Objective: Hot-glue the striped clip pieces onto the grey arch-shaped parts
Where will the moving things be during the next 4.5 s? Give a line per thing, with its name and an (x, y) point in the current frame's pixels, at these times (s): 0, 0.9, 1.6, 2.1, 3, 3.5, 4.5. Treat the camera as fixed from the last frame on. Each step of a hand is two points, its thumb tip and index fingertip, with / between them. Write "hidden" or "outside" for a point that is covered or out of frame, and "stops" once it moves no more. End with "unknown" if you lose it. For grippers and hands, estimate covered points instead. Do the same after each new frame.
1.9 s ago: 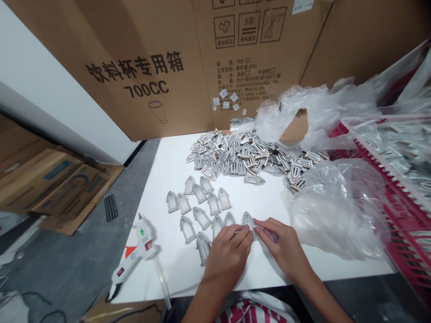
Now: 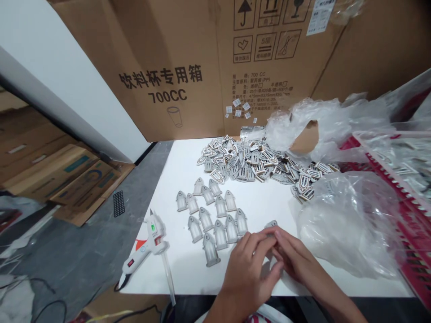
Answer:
grey arch-shaped piece: (271, 226) (271, 226) (271, 226) (270, 226) (259, 225) (258, 225) (253, 220)
left hand: (279, 263)/(280, 241) (273, 263)/(275, 264) (270, 258)/(272, 260) (261, 237)/(264, 239) (256, 239)/(264, 240) (253, 241)/(262, 242) (256, 235)/(259, 237)
right hand: (274, 230)/(263, 238) (267, 231)/(268, 261) (267, 234)/(265, 258) (275, 227)/(271, 225) (265, 225)/(260, 220) (264, 225)/(259, 218) (259, 174)/(266, 172)

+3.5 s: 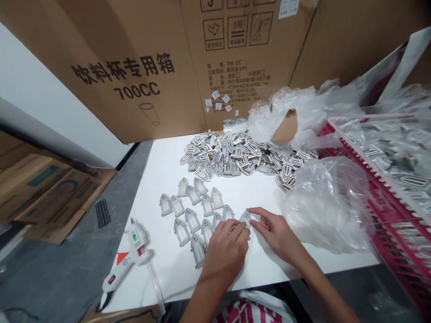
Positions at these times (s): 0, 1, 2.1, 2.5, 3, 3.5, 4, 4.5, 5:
grey arch-shaped piece: (228, 214) (226, 213) (220, 208) stops
grey arch-shaped piece: (245, 221) (239, 217) (232, 206) stops
grey arch-shaped piece: hidden (250, 165) (249, 216) (249, 216) (249, 216) (250, 219) stops
left hand: (241, 237)/(250, 237) (244, 231)/(246, 233) (261, 253)/(266, 232) (255, 253)/(260, 257) (257, 254)/(258, 254) (243, 229)/(246, 231) (246, 234)/(253, 235) (248, 234)/(252, 236) (250, 235)/(253, 240)
right hand: (251, 220)/(246, 213) (244, 168)/(251, 166) (264, 227)/(264, 259) (256, 234)/(245, 235) (260, 223)/(242, 230) (259, 217)/(255, 218) (264, 225)/(257, 221) (261, 230)/(253, 222) (260, 234)/(252, 226)

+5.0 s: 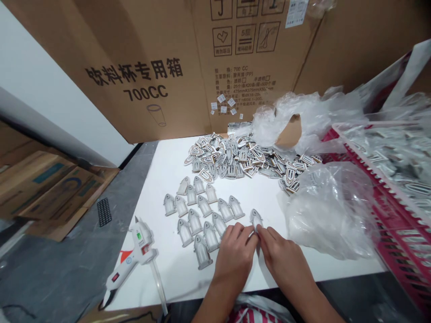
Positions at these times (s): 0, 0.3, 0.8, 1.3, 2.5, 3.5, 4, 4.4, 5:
grey arch-shaped piece: (257, 220) (253, 223) (250, 230) (237, 216) stops
grey arch-shaped piece: hidden hidden (251, 173) (257, 190) (253, 226) (253, 226) (254, 229) (255, 231) (254, 247)
left hand: (253, 237)/(256, 242) (256, 239)/(260, 236) (253, 244)/(256, 246) (237, 226)/(241, 230) (274, 264)/(269, 255) (259, 249)/(259, 242) (257, 250)/(259, 256) (258, 248)/(261, 247) (261, 268)/(263, 261)
right hand: (264, 236)/(255, 229) (263, 223)/(259, 225) (250, 187)/(251, 179) (253, 198)/(260, 199) (281, 217)/(275, 231) (266, 235)/(263, 236) (266, 247)/(253, 239) (264, 244)/(255, 228) (253, 189)/(251, 179)

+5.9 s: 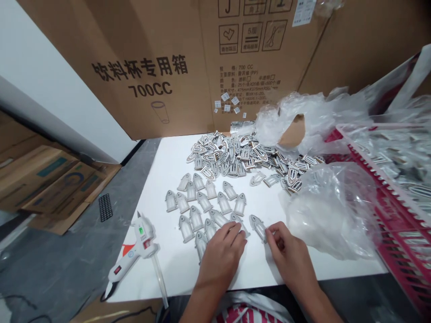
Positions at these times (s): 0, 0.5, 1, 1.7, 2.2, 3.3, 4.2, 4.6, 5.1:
grey arch-shaped piece: (240, 224) (239, 224) (240, 222) (240, 222) (240, 222) (240, 222) (240, 222) (231, 214) (230, 211)
grey arch-shaped piece: (258, 227) (256, 228) (254, 224) (254, 224) (254, 224) (252, 223) (252, 224) (245, 217) (243, 211)
grey arch-shaped piece: (257, 179) (257, 179) (257, 179) (257, 179) (257, 179) (257, 179) (259, 178) (261, 196) (258, 237)
left hand: (243, 239)/(246, 235) (243, 241)/(245, 233) (258, 256)/(260, 246) (255, 246)/(255, 252) (252, 243)/(252, 249) (254, 238)/(260, 242) (253, 238)/(257, 240) (241, 233)/(249, 227) (241, 228)/(247, 222)
right hand: (265, 231)/(269, 239) (268, 226)/(270, 227) (266, 234)/(267, 224) (260, 238)/(253, 239) (269, 234)/(266, 235) (269, 235)/(256, 229) (262, 198)/(255, 181) (262, 210)/(257, 198) (266, 255)/(258, 241)

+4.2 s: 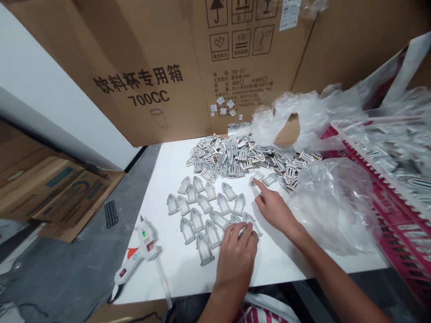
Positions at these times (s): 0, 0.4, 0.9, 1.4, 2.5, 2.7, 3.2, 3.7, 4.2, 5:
grey arch-shaped piece: (235, 219) (226, 215) (223, 214) stops
grey arch-shaped piece: (251, 223) (241, 217) (237, 214) stops
grey arch-shaped piece: (256, 179) (259, 196) (256, 237) (254, 241) (256, 239) (256, 239) (256, 239) (255, 239) (253, 243) (234, 223)
grey arch-shaped piece: (270, 179) (270, 179) (270, 179) (270, 179) (270, 179) (270, 179) (270, 179) (270, 179) (270, 179) (246, 266)
left hand: (252, 238)/(256, 239) (240, 233)/(248, 226) (240, 228)/(246, 222) (258, 256)/(261, 249) (255, 245)/(251, 237) (254, 241)/(251, 234) (251, 247)/(253, 238) (254, 247)/(257, 243) (253, 254)/(257, 246) (234, 229)/(239, 225)
right hand: (260, 197)/(254, 181) (261, 209)/(256, 198) (265, 254)/(258, 240) (261, 242)/(261, 244) (262, 238)/(263, 247) (260, 240)/(261, 249) (262, 234)/(267, 244) (260, 234)/(265, 244) (272, 213)/(272, 200) (264, 251)/(262, 252)

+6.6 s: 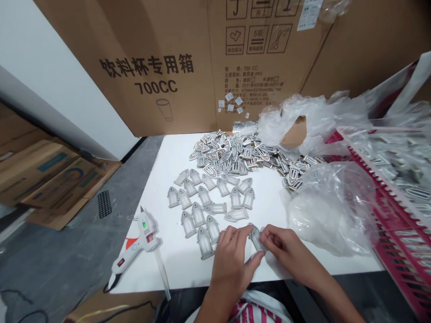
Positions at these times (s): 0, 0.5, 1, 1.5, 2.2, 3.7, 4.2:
grey arch-shaped piece: (257, 239) (257, 238) (256, 239) (241, 238) (233, 223) stops
grey arch-shaped piece: hidden hidden hidden (258, 166) (259, 227) (252, 226) (252, 226)
left hand: (258, 253)/(256, 230) (258, 253)/(255, 231) (260, 254)/(261, 239) (245, 250)/(248, 248) (238, 235)/(241, 238) (260, 252)/(259, 249) (256, 250)/(259, 257)
right hand: (260, 237)/(266, 249) (258, 237)/(266, 247) (261, 231)/(267, 239) (251, 166)/(256, 170) (262, 239)/(266, 247) (267, 238)/(252, 231) (266, 241)/(257, 252)

